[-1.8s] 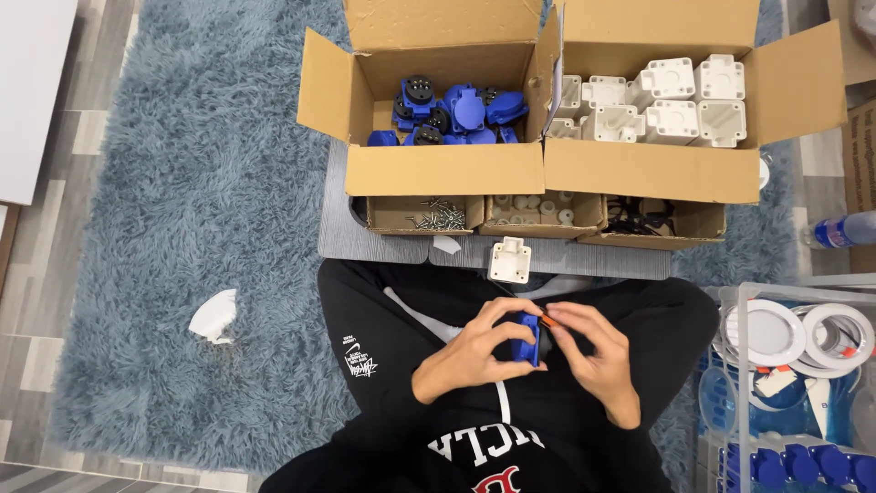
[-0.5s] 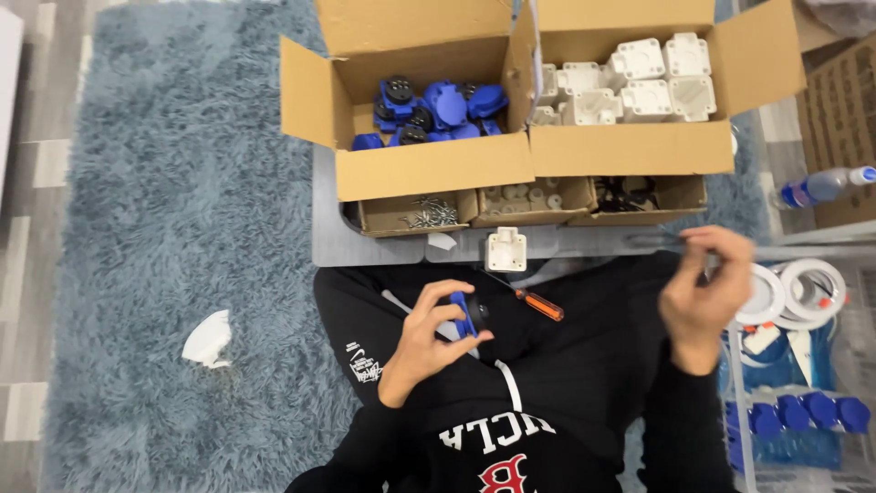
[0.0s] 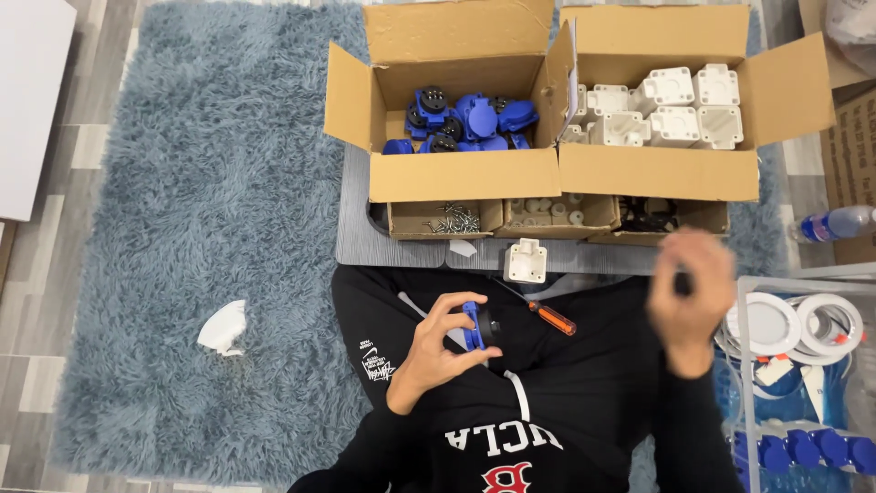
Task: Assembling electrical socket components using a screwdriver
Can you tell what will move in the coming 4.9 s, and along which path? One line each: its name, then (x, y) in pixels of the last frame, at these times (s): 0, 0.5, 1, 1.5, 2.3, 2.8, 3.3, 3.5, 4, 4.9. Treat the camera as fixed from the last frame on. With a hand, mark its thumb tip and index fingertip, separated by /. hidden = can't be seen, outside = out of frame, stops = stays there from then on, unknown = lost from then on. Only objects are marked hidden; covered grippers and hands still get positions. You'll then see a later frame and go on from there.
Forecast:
blue and black socket: (479, 326) (482, 322) (475, 318) (457, 276) (477, 270) (487, 276) (481, 269) (478, 264) (477, 266) (471, 256)
orange-handled screwdriver: (535, 307) (520, 305) (530, 307) (614, 332) (588, 306) (593, 306) (576, 308) stops
left hand: (499, 355)/(474, 327) (490, 342)/(477, 308) (471, 329)/(475, 302) (432, 267)/(461, 261) (472, 250)/(490, 256) (484, 243)/(498, 262) (479, 240)/(495, 259) (476, 238)/(493, 255) (472, 239)/(492, 253) (462, 231)/(484, 240)
right hand: (673, 248)/(665, 247) (523, 336)/(528, 313) (538, 325)/(534, 308) (640, 354)/(640, 330) (615, 321)/(635, 311) (613, 316)/(624, 312) (597, 324)/(612, 314) (591, 335)/(598, 313) (579, 331)/(592, 317) (591, 326)/(609, 315)

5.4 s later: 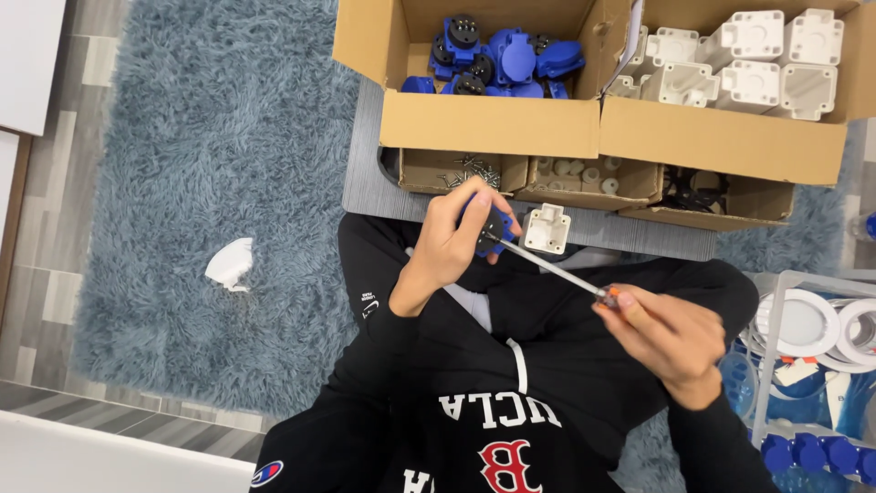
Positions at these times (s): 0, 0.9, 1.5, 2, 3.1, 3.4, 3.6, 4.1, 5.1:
orange-handled screwdriver: (586, 286) (569, 296) (561, 296) (555, 302) (563, 295) (569, 290) (573, 296) (565, 299) (557, 298)
right hand: (601, 300)/(619, 293) (582, 321)/(593, 303) (581, 319)/(582, 302) (580, 315)/(565, 324) (578, 319)/(580, 301) (583, 313)/(594, 293) (585, 316)/(598, 300) (577, 321)/(581, 306) (572, 321)/(580, 303)

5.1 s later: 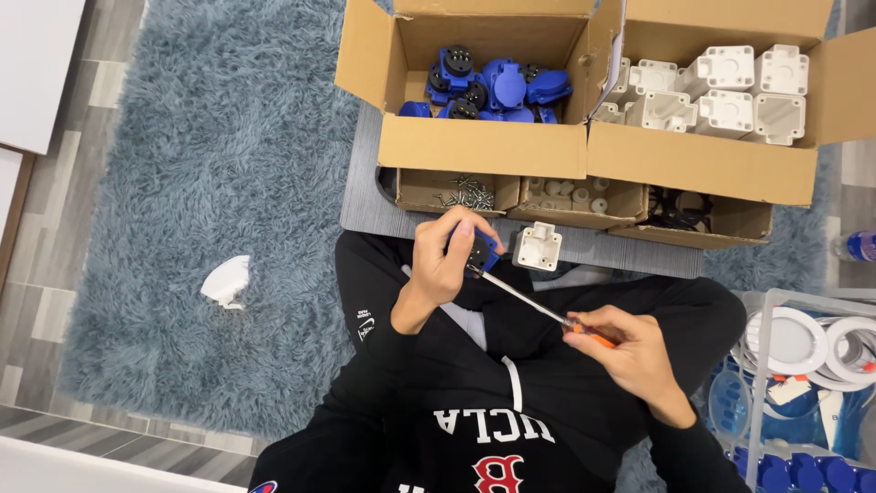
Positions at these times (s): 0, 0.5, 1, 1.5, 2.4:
blue and black socket: (478, 252) (478, 254) (479, 252) (479, 253) (435, 241)
orange-handled screwdriver: (550, 314) (549, 315) (553, 312) (556, 316) (525, 329)
left hand: (471, 219)/(493, 235) (469, 226)/(494, 242) (473, 220)/(493, 241) (473, 221)/(494, 243) (409, 221)/(440, 223)
right hand: (566, 336)/(572, 319) (563, 341)/(574, 324) (561, 339)/(582, 321) (570, 341)/(582, 328) (545, 346)/(541, 332)

